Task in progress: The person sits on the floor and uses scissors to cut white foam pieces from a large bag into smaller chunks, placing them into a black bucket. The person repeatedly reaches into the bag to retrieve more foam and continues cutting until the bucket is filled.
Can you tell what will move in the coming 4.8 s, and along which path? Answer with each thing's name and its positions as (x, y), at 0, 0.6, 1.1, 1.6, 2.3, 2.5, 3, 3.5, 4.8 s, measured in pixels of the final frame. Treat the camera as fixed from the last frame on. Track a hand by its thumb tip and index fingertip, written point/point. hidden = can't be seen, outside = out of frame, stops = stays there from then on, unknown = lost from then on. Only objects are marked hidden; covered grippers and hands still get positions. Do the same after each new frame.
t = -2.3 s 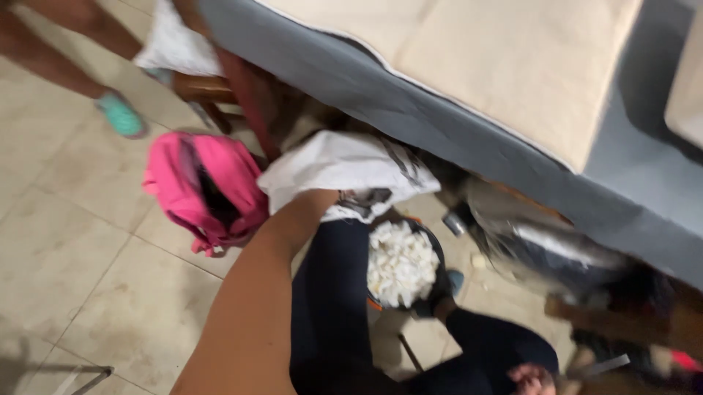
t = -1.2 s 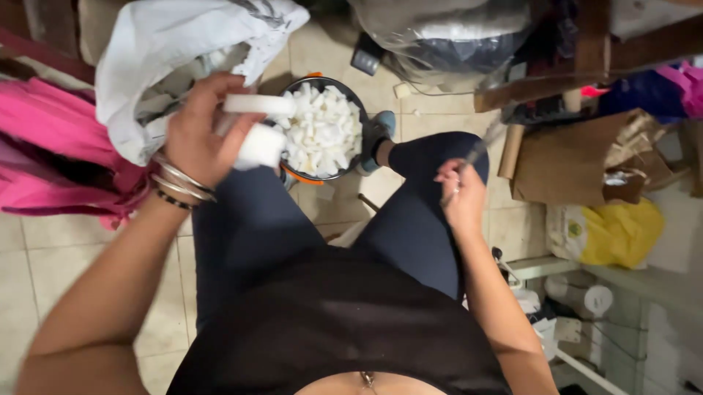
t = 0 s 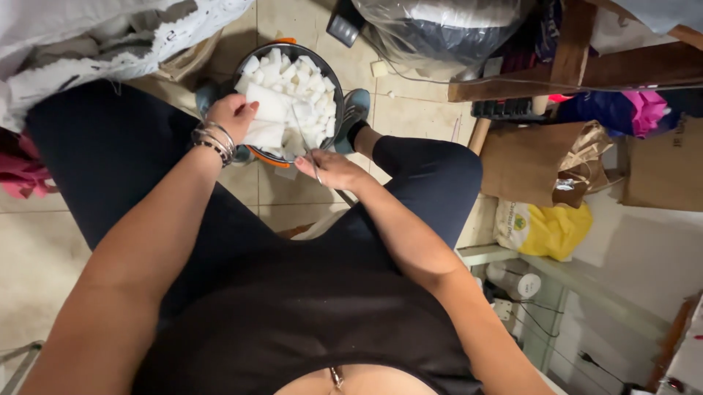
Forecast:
metal scissors: (305, 145) (300, 127) (297, 129) (296, 139) (294, 133) (295, 137) (296, 138) (289, 130) (286, 135)
left hand: (255, 106)/(251, 103) (259, 107)/(256, 108) (255, 111)/(248, 116) (258, 109)/(251, 111) (258, 116)/(250, 116) (257, 119)/(247, 118) (257, 108)/(253, 117) (265, 116)/(259, 124) (261, 122)/(253, 119)
right hand: (294, 157)/(306, 166) (290, 144)/(307, 161) (287, 147)/(307, 163) (287, 156)/(305, 168) (284, 150)/(306, 166) (286, 154)/(308, 169) (282, 149)/(298, 171) (278, 146)/(298, 166) (279, 154)/(299, 171)

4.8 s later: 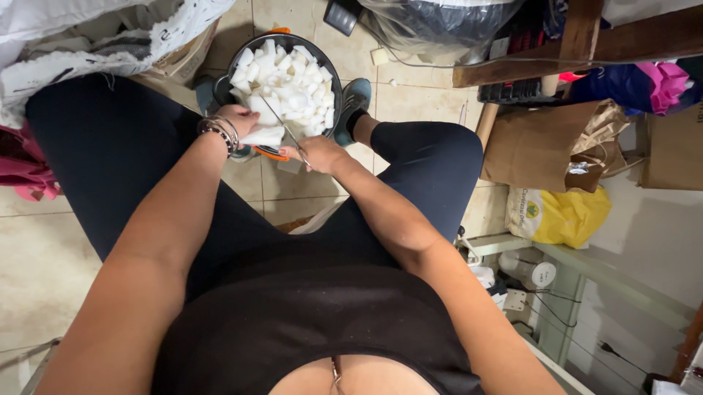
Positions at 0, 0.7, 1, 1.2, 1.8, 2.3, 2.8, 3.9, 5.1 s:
metal scissors: (286, 129) (291, 142) (285, 140) (286, 135) (290, 140) (288, 139) (294, 137) (295, 122) (320, 103)
white foam pieces: (264, 123) (257, 128) (260, 129) (265, 133) (260, 136) (265, 136) (265, 130) (269, 136) (270, 146)
left hand: (261, 118)/(254, 115) (250, 119)/(244, 113) (253, 118)/(251, 111) (263, 124)/(261, 115) (255, 122)/(248, 117) (267, 123)/(257, 117) (258, 115)/(258, 109) (266, 112)/(264, 102) (268, 120)/(269, 114)
right hand: (279, 150)/(300, 166) (277, 161)/(307, 172) (275, 163)/(303, 171) (282, 157)/(303, 167) (292, 160)/(308, 170) (279, 159)/(306, 169) (283, 153)/(305, 168) (299, 144)/(309, 155) (306, 118)/(320, 132)

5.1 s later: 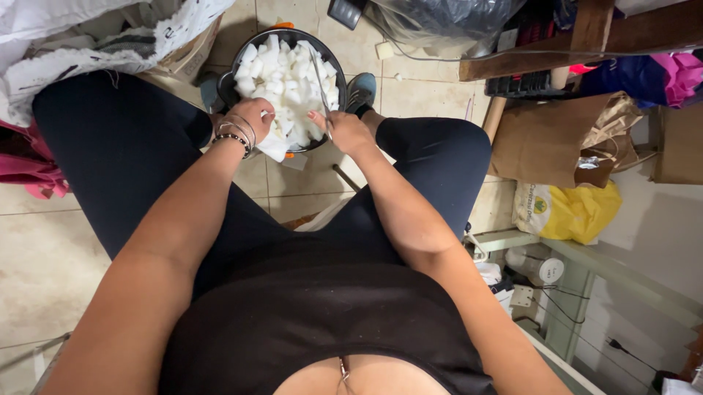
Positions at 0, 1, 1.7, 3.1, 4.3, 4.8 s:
metal scissors: (324, 99) (315, 103) (295, 125) (294, 130) (294, 117) (304, 89)
white foam pieces: (274, 143) (278, 133) (273, 119) (276, 128) (266, 118) (281, 119)
left hand: (271, 116)/(272, 110) (277, 108)/(270, 107) (283, 108)/(269, 90) (280, 124)/(270, 109) (258, 114)/(256, 105) (281, 108)/(281, 99)
right hand: (309, 114)/(324, 128) (306, 120)/(322, 134) (282, 142)/(302, 154) (289, 149)/(308, 167) (290, 140)/(310, 156) (299, 118)/(302, 113)

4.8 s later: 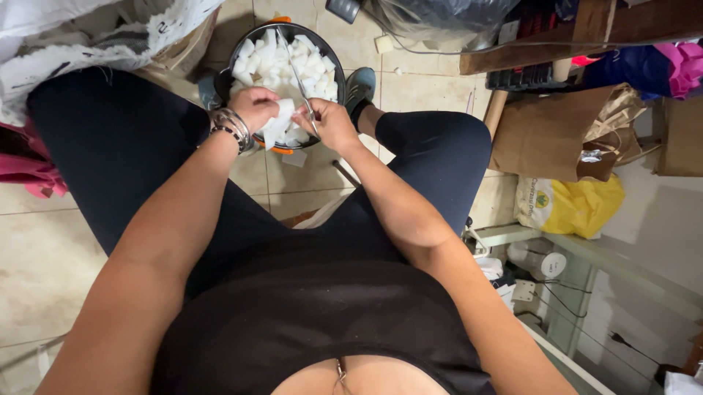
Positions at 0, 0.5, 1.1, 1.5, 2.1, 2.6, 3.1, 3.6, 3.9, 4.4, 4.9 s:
metal scissors: (301, 88) (339, 78) (348, 76) (312, 122) (293, 116) (295, 117) (290, 122) stops
white foam pieces: (278, 118) (263, 99) (278, 93) (268, 94) (269, 105) (268, 108) (269, 106) (264, 111) stops
left hand: (278, 108)/(278, 98) (260, 94)/(257, 83) (275, 95)/(274, 81) (270, 91)/(271, 77) (275, 108)/(265, 94) (265, 110)/(257, 100) (267, 107)/(262, 96) (262, 111)/(254, 103) (255, 110)/(249, 103) (263, 113)/(255, 104) (257, 110)/(250, 101)
right hand: (296, 118)/(299, 113) (337, 107)/(339, 108) (337, 100)/(336, 102) (290, 125)/(313, 130) (297, 139)/(309, 146) (288, 137)/(308, 147) (277, 138)/(301, 148) (282, 145)/(309, 155) stops

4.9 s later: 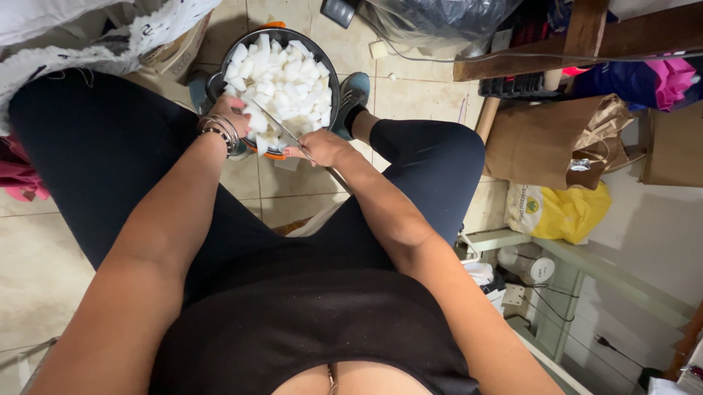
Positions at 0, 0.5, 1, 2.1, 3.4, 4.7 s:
metal scissors: (285, 131) (279, 131) (282, 128) (278, 131) (387, 92) (367, 82)
left hand: (252, 115)/(246, 105) (259, 108)/(251, 102) (259, 115)/(251, 102) (255, 116)/(243, 93) outside (199, 49)/(213, 55)
right hand: (280, 152)/(305, 161) (271, 148)/(294, 161) (277, 149)/(302, 162) (288, 155)/(300, 162) (377, 110)/(371, 136) (360, 117)/(362, 138)

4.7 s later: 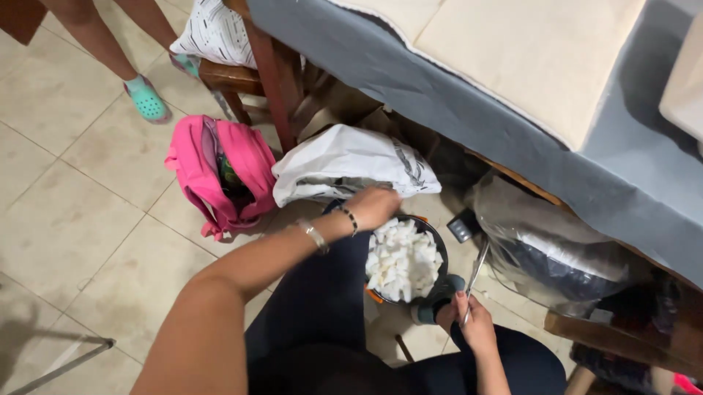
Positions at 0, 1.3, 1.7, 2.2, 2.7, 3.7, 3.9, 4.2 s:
metal scissors: (475, 274) (461, 262) (460, 266) (458, 263) (458, 267) (462, 276) (463, 283) (463, 273)
off-white foam slab: hidden hidden hidden hidden (374, 187) (358, 190) (343, 189) (349, 216)
left hand: (395, 208)/(398, 214) (380, 189)/(378, 188) (371, 204)/(366, 202) (380, 189)/(370, 187) (375, 191)/(365, 184) (360, 200)/(361, 180) (345, 203)/(351, 182) (352, 221)/(353, 200)
right hand: (460, 295)/(454, 313) (447, 281)/(437, 299) (446, 283)/(437, 300) (445, 281)/(435, 298) (445, 282)/(436, 299) (445, 288)/(441, 306) (447, 291)/(444, 308) (442, 290)/(440, 296)

